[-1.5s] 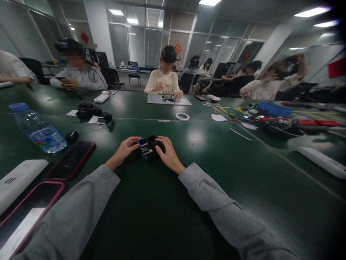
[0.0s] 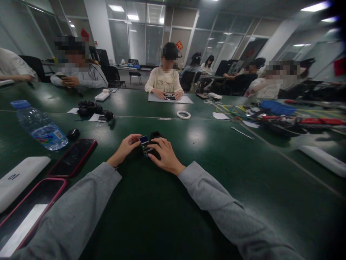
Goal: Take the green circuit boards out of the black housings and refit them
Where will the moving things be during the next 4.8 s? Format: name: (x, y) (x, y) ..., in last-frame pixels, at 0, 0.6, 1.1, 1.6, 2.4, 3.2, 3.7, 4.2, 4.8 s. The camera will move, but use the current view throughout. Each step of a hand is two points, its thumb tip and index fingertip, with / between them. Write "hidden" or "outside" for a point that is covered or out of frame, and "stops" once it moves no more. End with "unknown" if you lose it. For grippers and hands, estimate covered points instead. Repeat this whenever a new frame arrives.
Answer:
black plastic housing: (156, 137) (156, 137) (156, 137) (156, 137) (158, 141) (153, 144) stops
right hand: (150, 156)/(149, 146) (148, 158)/(148, 147) (150, 156)/(150, 146) (150, 156)/(150, 147) (163, 142)/(160, 136) (158, 146)/(153, 143) (157, 148)/(153, 145) stops

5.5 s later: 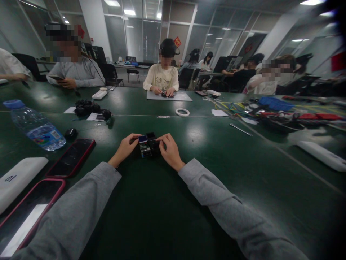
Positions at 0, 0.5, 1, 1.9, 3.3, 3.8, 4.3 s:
black plastic housing: (154, 143) (153, 141) (153, 140) (155, 139) (159, 137) (158, 137) (156, 138)
right hand: (162, 142)/(157, 141) (152, 148)/(152, 142) (157, 144)/(154, 138) (154, 145)/(159, 134) (159, 143)/(166, 134) (162, 144)/(163, 135) (161, 146)/(162, 135)

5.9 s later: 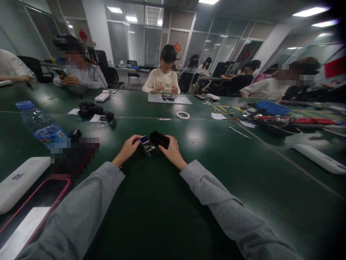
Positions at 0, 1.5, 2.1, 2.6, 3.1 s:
green circuit board with small display: (148, 146) (147, 146) (149, 143) (157, 142) (152, 143)
black plastic housing: (159, 139) (313, 200) stops
left hand: (141, 140)/(144, 138) (141, 140)/(143, 138) (142, 140)/(144, 137) (148, 147)/(148, 135) (147, 141)/(147, 138)
right hand: (161, 146)/(165, 136) (247, 162)/(262, 148) (148, 147)/(149, 138) (160, 138)/(152, 142) (158, 136)/(150, 142)

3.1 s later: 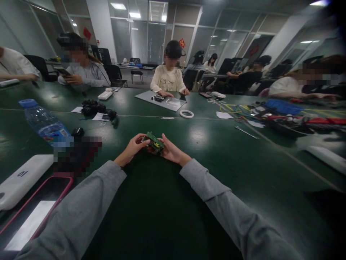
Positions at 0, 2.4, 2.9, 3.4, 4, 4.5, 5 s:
green circuit board with small display: (155, 142) hidden hidden hidden (158, 147) stops
black plastic housing: (328, 210) hidden hidden (240, 150) (160, 149) (162, 148) (162, 149)
left hand: (149, 141)/(149, 137) (153, 144)/(155, 144) (153, 144)/(155, 144) (150, 141)/(153, 141) (151, 141)/(153, 138) (154, 145)/(154, 139) (155, 147)/(154, 140)

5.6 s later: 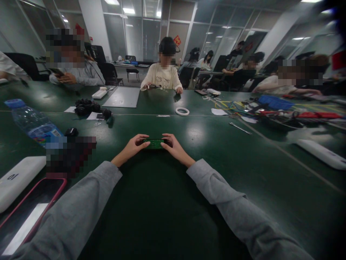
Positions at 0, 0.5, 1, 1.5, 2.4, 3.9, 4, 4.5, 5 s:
green circuit board with small display: (155, 144) (155, 145) (154, 145) (154, 145) hidden (147, 141) (147, 141) (146, 140) (145, 139)
black plastic housing: (155, 144) (155, 144) (154, 144) (154, 141) (157, 142) (162, 138) (161, 137) (161, 136) (163, 138)
left hand: (149, 143)/(149, 137) (149, 143)/(149, 137) (148, 145)/(147, 136) (149, 148)/(147, 135) (146, 141)/(144, 140) (138, 137)/(137, 133) (138, 136)/(136, 131) stops
right hand: (162, 144)/(163, 135) (163, 143)/(162, 137) (162, 144)/(163, 137) (161, 146)/(162, 136) (157, 151)/(158, 138) (162, 143)/(163, 134) (164, 142)/(164, 134) (170, 137)/(167, 134) (172, 136)/(169, 134)

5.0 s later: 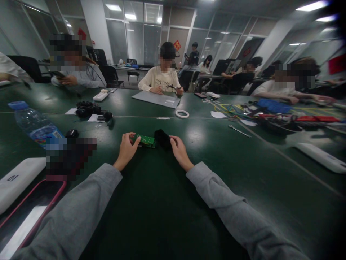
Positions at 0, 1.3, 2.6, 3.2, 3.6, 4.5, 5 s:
green circuit board with small display: (145, 141) (144, 143) (140, 139) (133, 135) stops
black plastic housing: (163, 140) (159, 141) (163, 139) (160, 142) (156, 145) (209, 144) (248, 164)
left hand: (139, 138)/(135, 134) (137, 139)/(136, 134) (142, 142)/(140, 137) (132, 134)/(132, 132) (132, 135)/(131, 132) (132, 135)/(131, 132) (135, 137)/(133, 134)
right hand: (172, 139)/(169, 136) (161, 147)/(164, 132) (165, 144)/(170, 136) (162, 148)/(166, 137) (162, 150)/(161, 142) (212, 151)/(219, 143) unknown

